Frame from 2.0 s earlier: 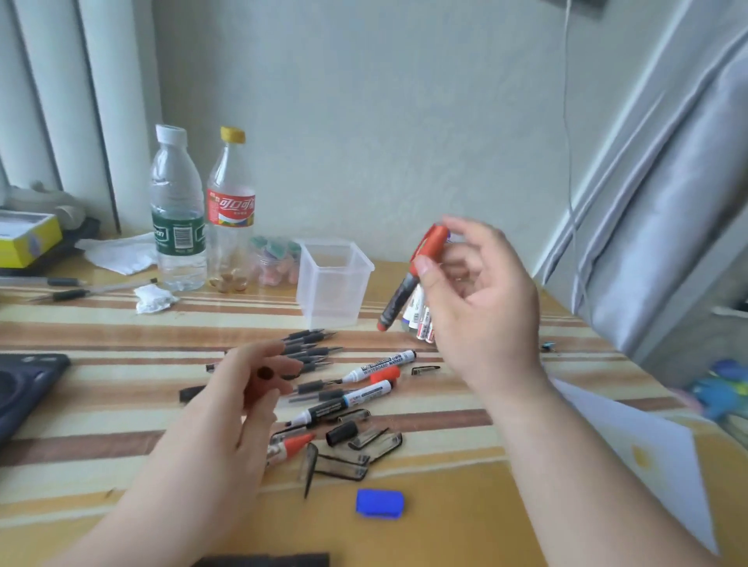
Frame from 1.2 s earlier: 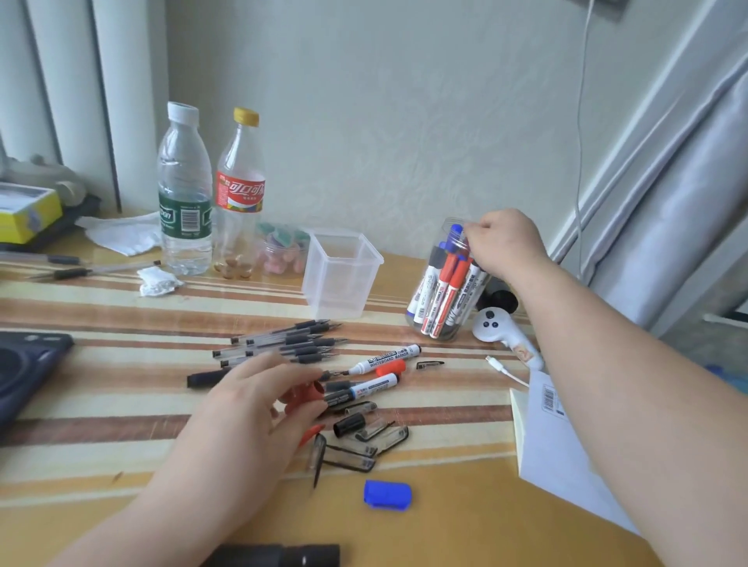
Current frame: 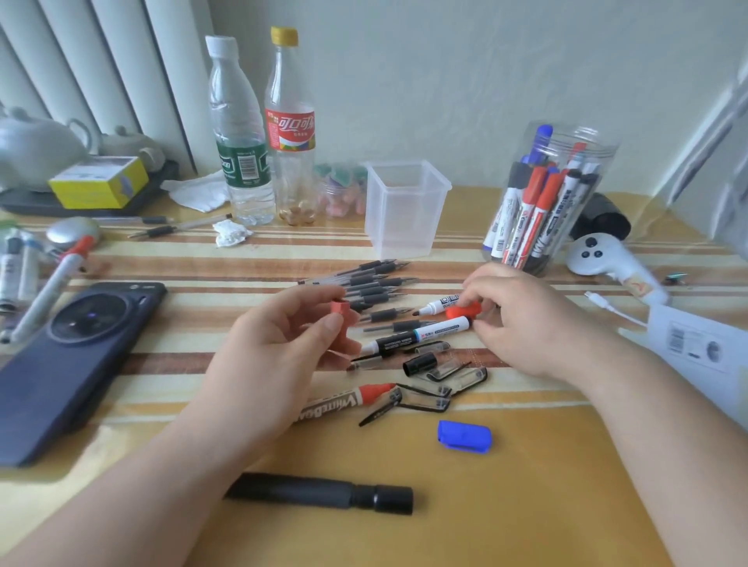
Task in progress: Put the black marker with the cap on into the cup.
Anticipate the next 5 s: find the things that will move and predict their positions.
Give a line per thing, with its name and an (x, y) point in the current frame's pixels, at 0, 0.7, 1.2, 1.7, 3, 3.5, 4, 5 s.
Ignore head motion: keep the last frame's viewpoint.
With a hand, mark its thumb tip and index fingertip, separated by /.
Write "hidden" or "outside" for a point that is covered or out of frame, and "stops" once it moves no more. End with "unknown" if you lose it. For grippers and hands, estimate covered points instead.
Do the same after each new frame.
dark red marker cap: (340, 312) (333, 321) (349, 360) (341, 364) hidden (332, 363) stops
black-and-white marker: (415, 337) (411, 335) (425, 341) (426, 339) (464, 296) (456, 326) (412, 376) (415, 318)
black marker cap: (420, 364) (420, 364) (420, 364) (420, 364) hidden (315, 278) (333, 283) (357, 291)
left hand: (333, 316)/(347, 296) (337, 329)/(336, 298) (350, 366)/(353, 331) (339, 369)/(345, 339) (403, 367)/(429, 371) (315, 290)/(332, 257) (321, 270)/(340, 259) (336, 282)/(344, 267)
right hand: (473, 319)/(456, 312) (452, 337)/(425, 320) (519, 308)/(481, 275) (469, 333)/(449, 318) (487, 348)/(475, 327) (490, 362)/(471, 342) (454, 430)/(432, 409) (418, 320)/(397, 329)

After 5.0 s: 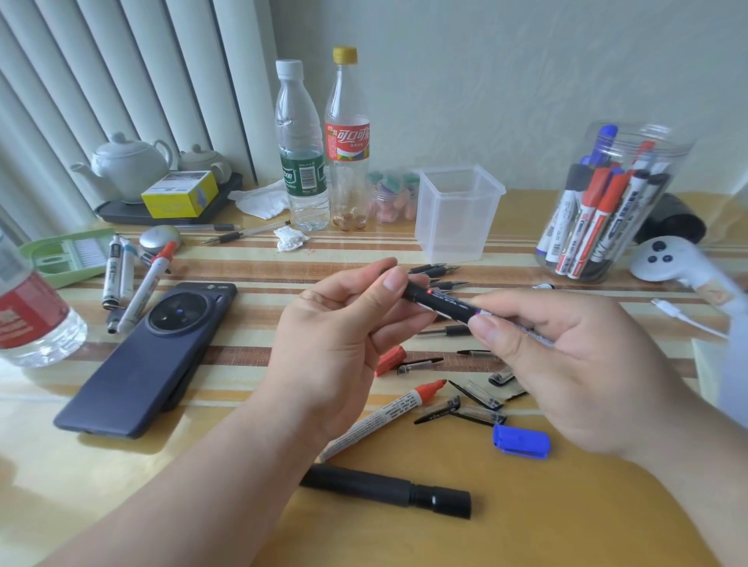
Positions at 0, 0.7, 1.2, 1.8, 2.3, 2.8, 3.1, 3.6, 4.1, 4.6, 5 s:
dark red marker cap: (390, 360) (390, 360) (390, 360) (390, 360) (390, 360) (390, 360) (390, 360) (404, 355) (415, 351) stops
black-and-white marker: (482, 319) (487, 398) (513, 375) (523, 382) (603, 317) (606, 306) (586, 295) (661, 220) outside (639, 158) (628, 213)
black marker cap: (417, 293) (458, 308) (499, 284) (501, 288) (598, 233) (601, 233) (598, 240) (695, 165) outside (648, 124) hidden
thick black marker with red end: (380, 490) (380, 490) (421, 475) (390, 375) (449, 428) (428, 474) (393, 472) stops
left hand: (401, 284)/(406, 270) (446, 307)/(450, 272) (427, 466)/(419, 456) (399, 297)/(432, 315) (503, 440)/(485, 429) (503, 439)/(493, 423) (372, 301)/(372, 322) (412, 345)/(408, 347) (413, 380)/(417, 366) (416, 353)/(425, 351) (402, 331)/(413, 326)
right hand: (480, 322)/(457, 330) (454, 348)/(460, 360) (500, 310)/(502, 314) (502, 321)/(493, 317) (590, 245)/(591, 261) (588, 243)/(589, 261) (581, 254)/(589, 268) (662, 188)/(696, 145) outside (664, 103)/(654, 111) (672, 99)/(657, 131)

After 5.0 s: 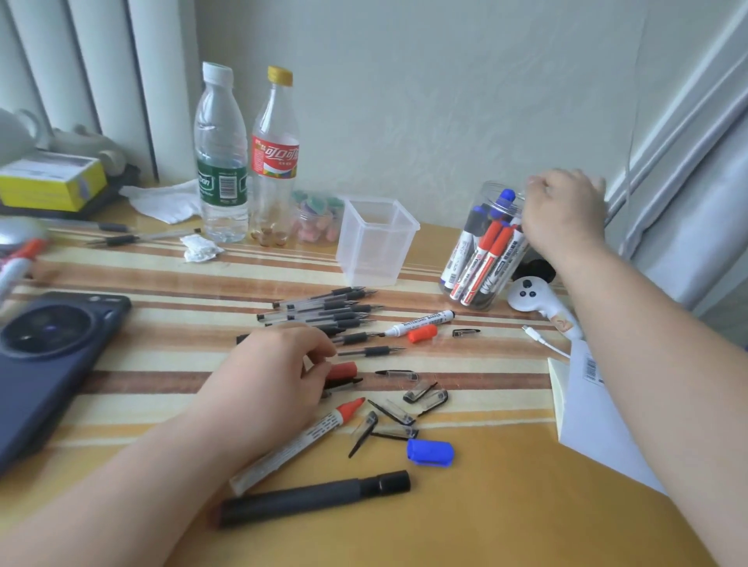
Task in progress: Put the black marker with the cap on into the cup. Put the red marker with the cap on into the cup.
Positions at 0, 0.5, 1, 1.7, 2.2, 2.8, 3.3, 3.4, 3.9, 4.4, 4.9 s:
dark red marker cap: (340, 372) (341, 373) (341, 373) (341, 373) (350, 370) (421, 327) (403, 356) (401, 361) (402, 381) (400, 384) (419, 357)
red-tipped whiteboard marker: (296, 447) (296, 447) (296, 447) (314, 365) (286, 355) (334, 376) (339, 382) (342, 386) (341, 398) (345, 402) (339, 390)
left hand: (328, 353)/(339, 348) (327, 373)/(296, 387) (318, 344)/(298, 365) (329, 369)/(317, 362) (297, 314)/(310, 337) (365, 363)/(369, 380) (373, 370)/(377, 382) (378, 374)/(382, 385) (376, 398)/(362, 400) (383, 396)/(390, 377) (365, 385)/(375, 372)
right hand: (542, 176)/(531, 197) (432, 329)/(427, 333) (416, 471)/(422, 441) (408, 363)/(413, 362) (355, 371)/(342, 364) (419, 341)/(414, 329) (408, 366)/(398, 359) (404, 372)/(396, 367) (407, 395)/(394, 382) (403, 390)/(391, 390) (418, 373)/(412, 357)

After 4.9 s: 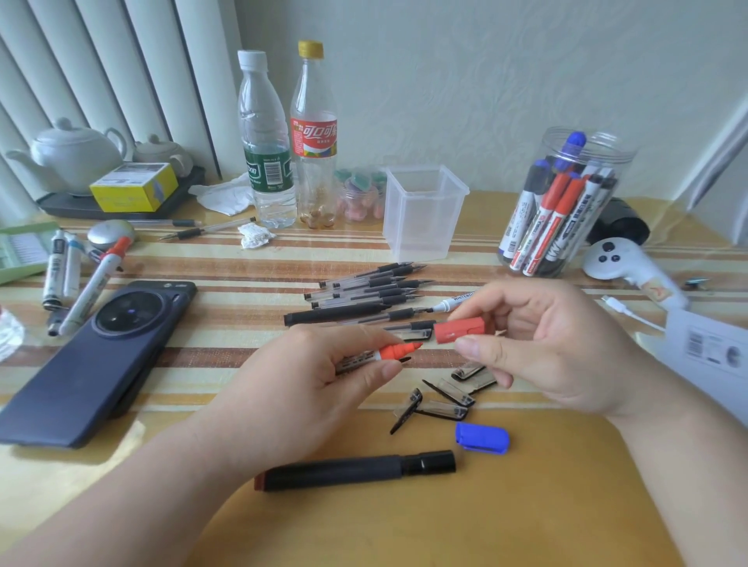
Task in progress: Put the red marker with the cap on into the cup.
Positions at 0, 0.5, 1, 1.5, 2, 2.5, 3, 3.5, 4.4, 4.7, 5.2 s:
dark red marker cap: (459, 330) (516, 284) (483, 339) stops
red-tipped whiteboard marker: (354, 361) (356, 382) (375, 387) stops
bright orange-red marker cap: (476, 307) (476, 307) (476, 307) (481, 314) (498, 299) (469, 284) (439, 334) (431, 346) (486, 312) (496, 312) (508, 294)
slim all-black marker: (339, 313) (339, 313) (337, 313) (337, 320) (339, 285) (374, 327) (367, 348) (370, 352) (361, 351) stops
white marker with black tip: (456, 303) (456, 303) (456, 303) (456, 303) (456, 303) (456, 303) (456, 303) (456, 303) (456, 303) (476, 286) (439, 221)
left hand: (398, 360)/(411, 346) (400, 380)/(396, 357) (338, 309)/(338, 281) (333, 321)/(340, 295) (328, 293)/(337, 284) (384, 325)/(393, 305) (403, 347)/(410, 330) (406, 345)/(408, 341) (412, 290)/(421, 293) (460, 279)/(439, 278) (438, 241)/(435, 239)
right hand: (457, 347)/(451, 330) (502, 287)/(511, 286) (479, 351)/(478, 338) (485, 312)/(475, 308) (498, 308)/(491, 289) (467, 295)/(455, 292) (440, 344)/(428, 334) (433, 338)/(442, 368) (472, 316)/(478, 319) (478, 314)/(496, 322) (488, 291)/(498, 302)

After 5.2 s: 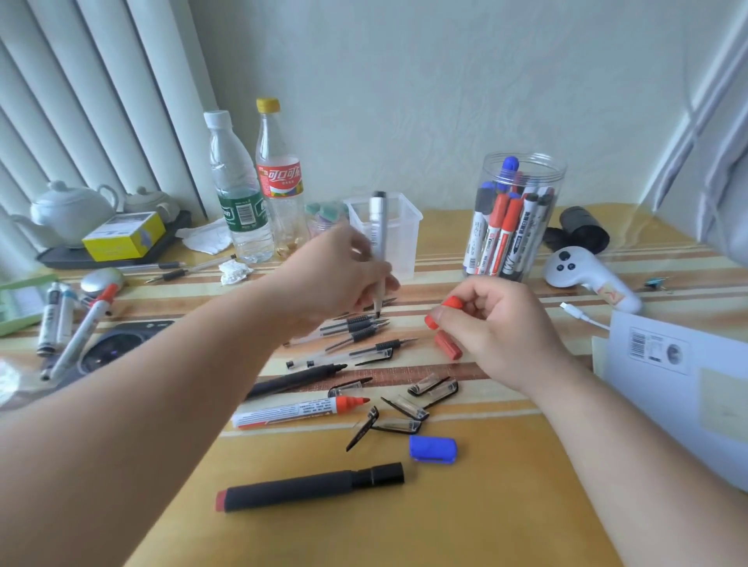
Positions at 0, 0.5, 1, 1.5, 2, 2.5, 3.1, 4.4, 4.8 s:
bright orange-red marker cap: (443, 312) (361, 336) (341, 353) (353, 341) (362, 330) (369, 337) (331, 335) (320, 429) (317, 440)
white marker with black tip: (378, 251) (211, 345) (197, 354) (206, 345) (218, 340) (237, 355) (241, 371) (264, 429) (262, 443)
clear gel pen cap with black clip: (439, 394) (439, 394) (439, 394) (439, 394) (439, 394) (439, 394) (439, 394) (448, 400) (471, 330)
left hand: (385, 268)/(382, 266) (257, 313)/(262, 334) (283, 310)/(291, 339) (304, 333)/(305, 316) (261, 322)/(275, 330) (269, 351)/(276, 349) (303, 361)/(320, 343) (332, 446)/(343, 426) (332, 449)/(327, 421)
right hand: (431, 310)/(443, 319) (360, 348)/(359, 339) (342, 365)/(336, 352) (350, 364)/(357, 345) (368, 340)/(369, 328) (380, 342)/(374, 342) (406, 332)/(404, 328) (458, 400)/(445, 385) (475, 346)/(473, 335)

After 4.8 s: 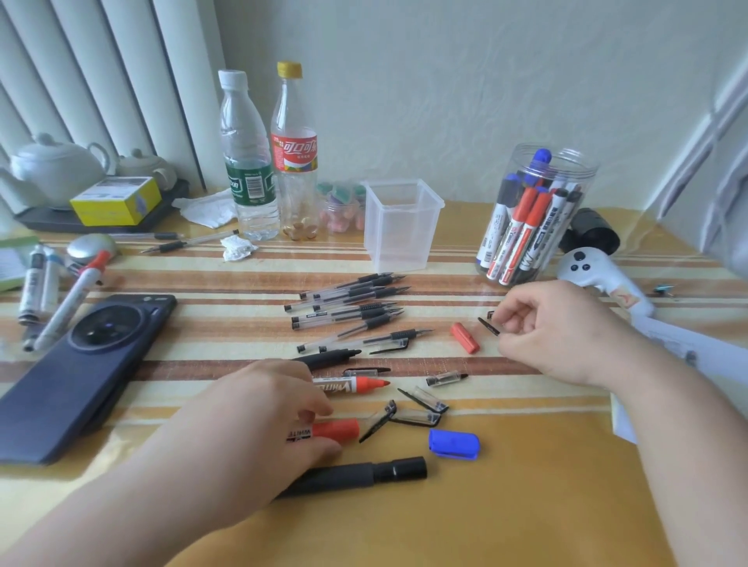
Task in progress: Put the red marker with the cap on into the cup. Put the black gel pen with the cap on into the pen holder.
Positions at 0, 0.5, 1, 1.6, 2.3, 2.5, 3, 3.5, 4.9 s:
bright orange-red marker cap: (335, 430) (340, 453) stops
white marker with black tip: (296, 434) (280, 467) stops
clear gel pen cap with black clip: (491, 324) (480, 305) (471, 312) (453, 303) (421, 324) (414, 321) (349, 287) (363, 297) (332, 279)
black gel pen: (373, 340) (373, 340) (397, 336) (355, 327) (355, 348) (356, 346) (305, 310) (319, 317) (318, 331)
clear gel pen cap with black clip: (446, 379) (446, 379) (446, 379) (446, 379) (446, 379) (446, 379) (446, 379) (441, 372) (473, 281)
left hand: (353, 441)/(344, 410) (364, 313)/(371, 317) (406, 334)/(395, 332) (374, 329)/(384, 324) (379, 349)/(384, 347) (375, 346)/(378, 348) (329, 316)/(321, 313) (329, 321)/(334, 306) (343, 338)/(359, 341)
right hand: (496, 341)/(496, 329) (469, 302)/(465, 301) (458, 310)/(454, 313) (445, 297)/(434, 309) (415, 326)/(399, 333) (411, 323)/(398, 333) (440, 356)/(432, 348) (444, 369)/(434, 373) (465, 277)/(469, 260)

